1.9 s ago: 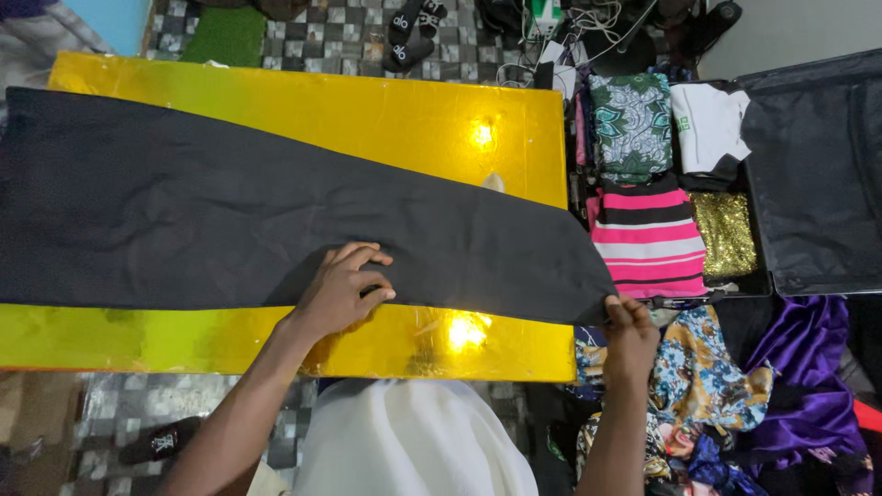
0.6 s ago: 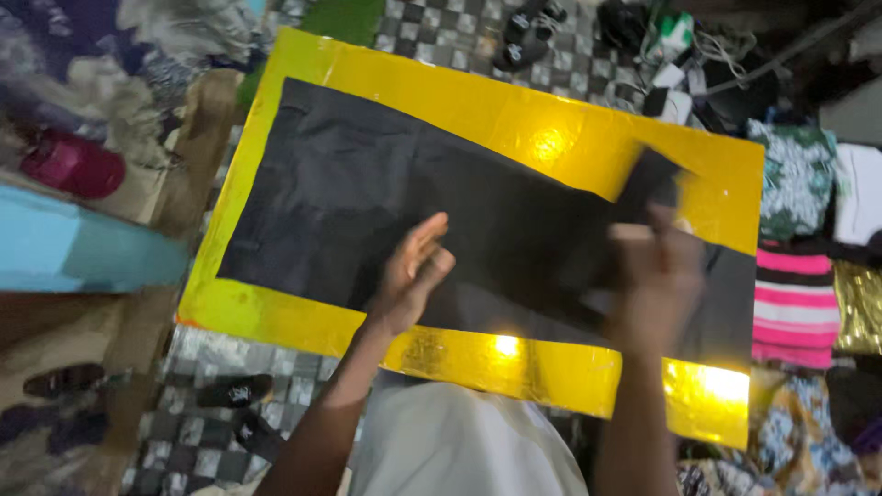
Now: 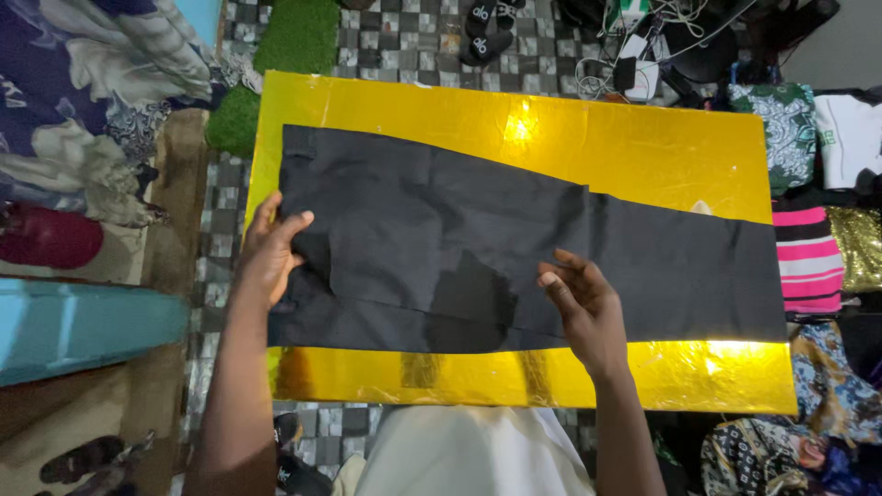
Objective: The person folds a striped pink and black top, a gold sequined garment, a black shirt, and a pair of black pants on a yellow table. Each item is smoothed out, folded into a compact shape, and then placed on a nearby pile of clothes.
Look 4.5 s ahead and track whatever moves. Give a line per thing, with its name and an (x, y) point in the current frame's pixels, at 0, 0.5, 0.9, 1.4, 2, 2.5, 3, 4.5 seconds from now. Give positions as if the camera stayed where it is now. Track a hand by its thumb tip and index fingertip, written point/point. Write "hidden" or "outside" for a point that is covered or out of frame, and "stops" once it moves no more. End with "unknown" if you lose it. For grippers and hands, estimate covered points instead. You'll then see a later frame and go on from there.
black pants: (496, 255) (487, 250) (497, 247) (487, 245) (511, 266) (530, 261) (506, 232) (437, 205)
left hand: (312, 225)/(293, 188) (288, 231)/(297, 190) (349, 245)/(325, 204) (393, 309)/(376, 251) (594, 284)/(568, 233) (605, 274)/(585, 221) (521, 205)/(552, 208) (336, 175)/(318, 149)
right hand: (551, 275)/(558, 252) (547, 227)/(563, 205) (494, 242)/(519, 212) (526, 257)/(550, 229) (799, 277)/(761, 293) (834, 316)/(825, 293) (724, 224)/(736, 207) (539, 205)/(557, 182)

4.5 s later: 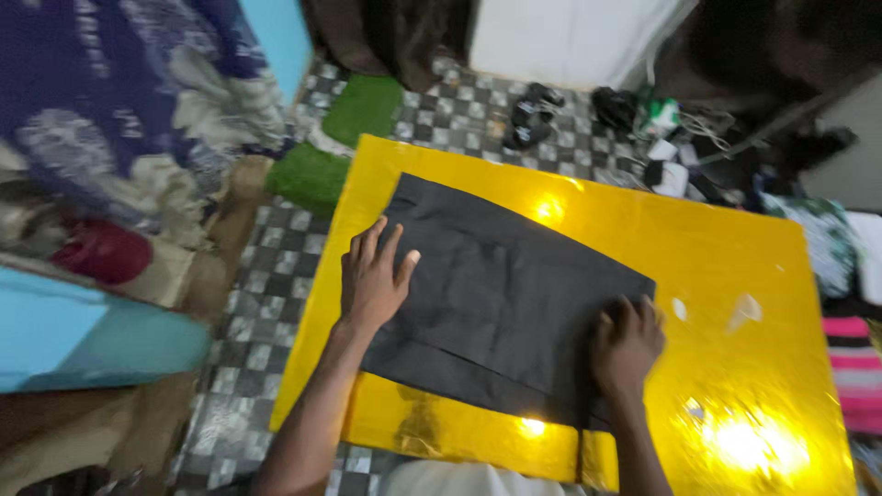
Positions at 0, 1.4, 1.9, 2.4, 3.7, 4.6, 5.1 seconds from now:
black pants: (503, 300) (552, 318) (497, 297) (509, 294) (571, 339) (582, 371) (665, 478)
left hand: (411, 257)/(397, 229) (526, 294)/(536, 275) (454, 275)/(450, 240) (466, 293)/(455, 240) (561, 322)/(547, 274) (525, 320)/(488, 273) (549, 402)/(506, 359)
right hand: (602, 316)/(622, 296) (698, 367)/(680, 331) (530, 326)/(534, 293) (534, 260)/(552, 229) (556, 342)/(595, 315) (598, 406)/(655, 395) (711, 491)/(717, 480)

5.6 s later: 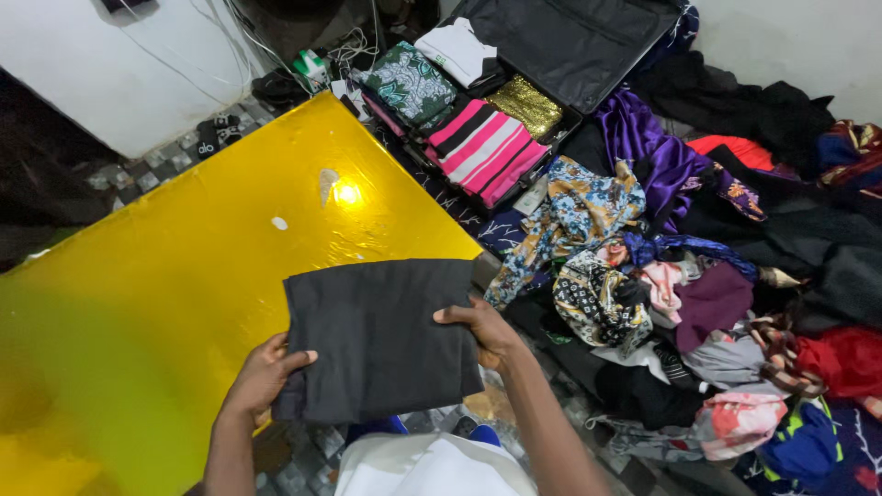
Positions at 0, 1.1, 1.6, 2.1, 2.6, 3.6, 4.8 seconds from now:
black pants: (380, 340) (463, 156) (463, 158) (461, 170) (449, 169) stops
left hand: (313, 357)/(305, 337) (425, 94)/(429, 58) (425, 134)/(456, 94) (427, 147)/(456, 107) (503, 146)/(492, 166) (723, 269)/(746, 270) outside
right hand: (440, 314)/(435, 298) (507, 152)/(527, 150) (466, 169)/(485, 123) (469, 173)/(484, 130) (556, 257)/(553, 250) (784, 325)/(755, 321) outside

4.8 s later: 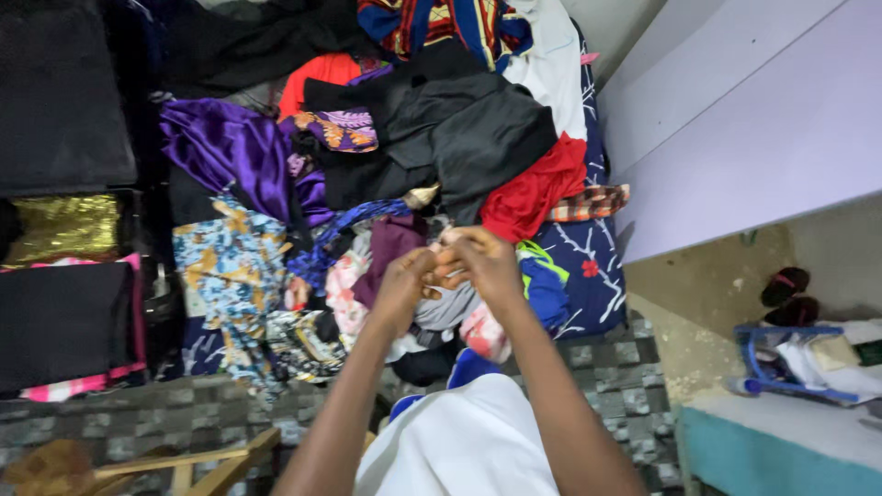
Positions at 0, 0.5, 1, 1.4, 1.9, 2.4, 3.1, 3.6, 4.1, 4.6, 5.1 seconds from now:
black satin dress: (475, 141) (463, 131) (315, 186) (339, 180) (390, 230) (396, 282) (234, 493) outside outside outside outside
red garment: (535, 190) (535, 190) (491, 196) (485, 171) (485, 171) (485, 171) (485, 171) (485, 171) hidden hidden hidden
left hand: (429, 257)/(442, 264) (457, 148)/(437, 155) (191, 201)/(197, 204) (360, 225)/(339, 222) (444, 279)/(447, 278) (371, 322)/(382, 312) outside outside unknown
right hand: (456, 238)/(446, 237) (527, 211)/(521, 213) (515, 174)/(525, 170) (496, 136)/(517, 101) (411, 190)/(394, 209) (402, 285)/(386, 290) (251, 381)/(230, 377) (103, 398)/(89, 398) outside outside outside

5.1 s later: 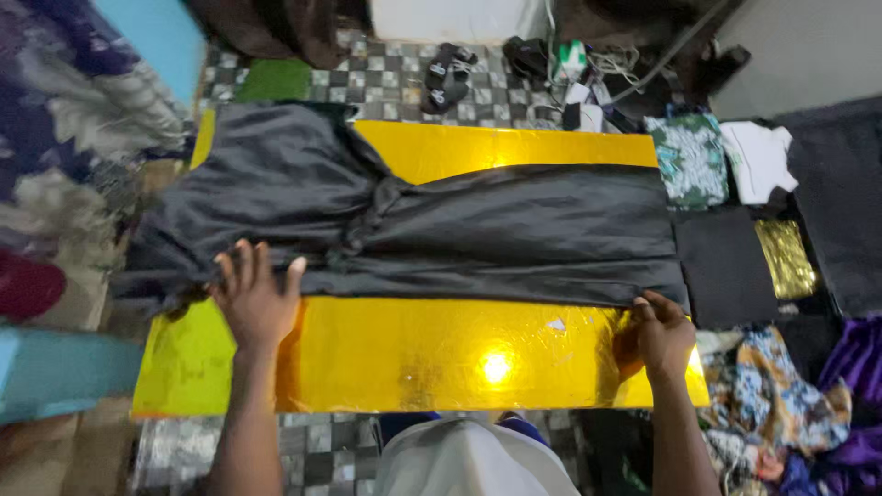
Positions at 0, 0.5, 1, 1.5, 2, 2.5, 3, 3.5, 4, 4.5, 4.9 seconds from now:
black satin dress: (407, 234) (398, 268) (393, 264) (377, 228) (372, 272) (352, 268) (341, 292) (325, 307) (322, 298) (333, 307) (327, 265)
left hand: (299, 266)/(260, 245) (294, 347)/(246, 306) (168, 314)/(169, 305) (252, 239)/(230, 214) (247, 201)/(247, 170) (202, 210)/(185, 204) (214, 231)/(187, 230) (90, 284)/(105, 286) (370, 281)/(342, 248) (395, 294)/(381, 269) (363, 284)/(349, 272)
right hand: (641, 304)/(646, 296) (637, 347)/(651, 329) (647, 389)/(657, 381) (616, 280)/(620, 259) (606, 207)/(612, 185) (605, 219)/(612, 220) (600, 236)/(628, 249) (655, 277)/(641, 273) (596, 284)/(592, 284) (608, 328)/(606, 317) (581, 305)/(585, 290)

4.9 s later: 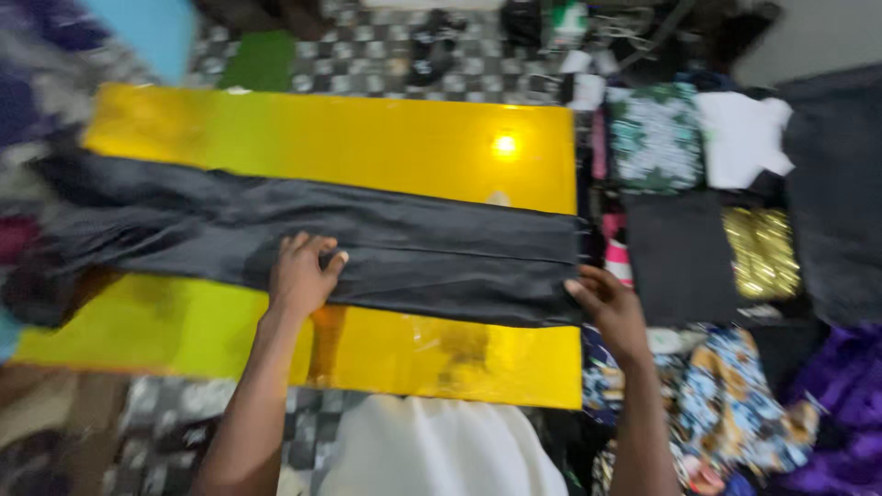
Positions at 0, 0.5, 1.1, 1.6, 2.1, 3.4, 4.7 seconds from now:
black satin dress: (303, 237) (266, 235) (256, 254) (320, 241) (310, 251) (276, 272) (306, 256)
left hand: (342, 257)/(329, 244) (240, 226)/(242, 207) (247, 252)/(231, 233) (279, 258)/(234, 213) (366, 293)/(355, 257) (356, 324)/(354, 310) (296, 279)/(249, 250)
right hand: (574, 288)/(581, 272) (566, 325)/(570, 321) (558, 337)/(569, 286) (581, 336)/(586, 307) (630, 294)/(645, 290) (588, 368)/(589, 357) (525, 308)/(552, 268)

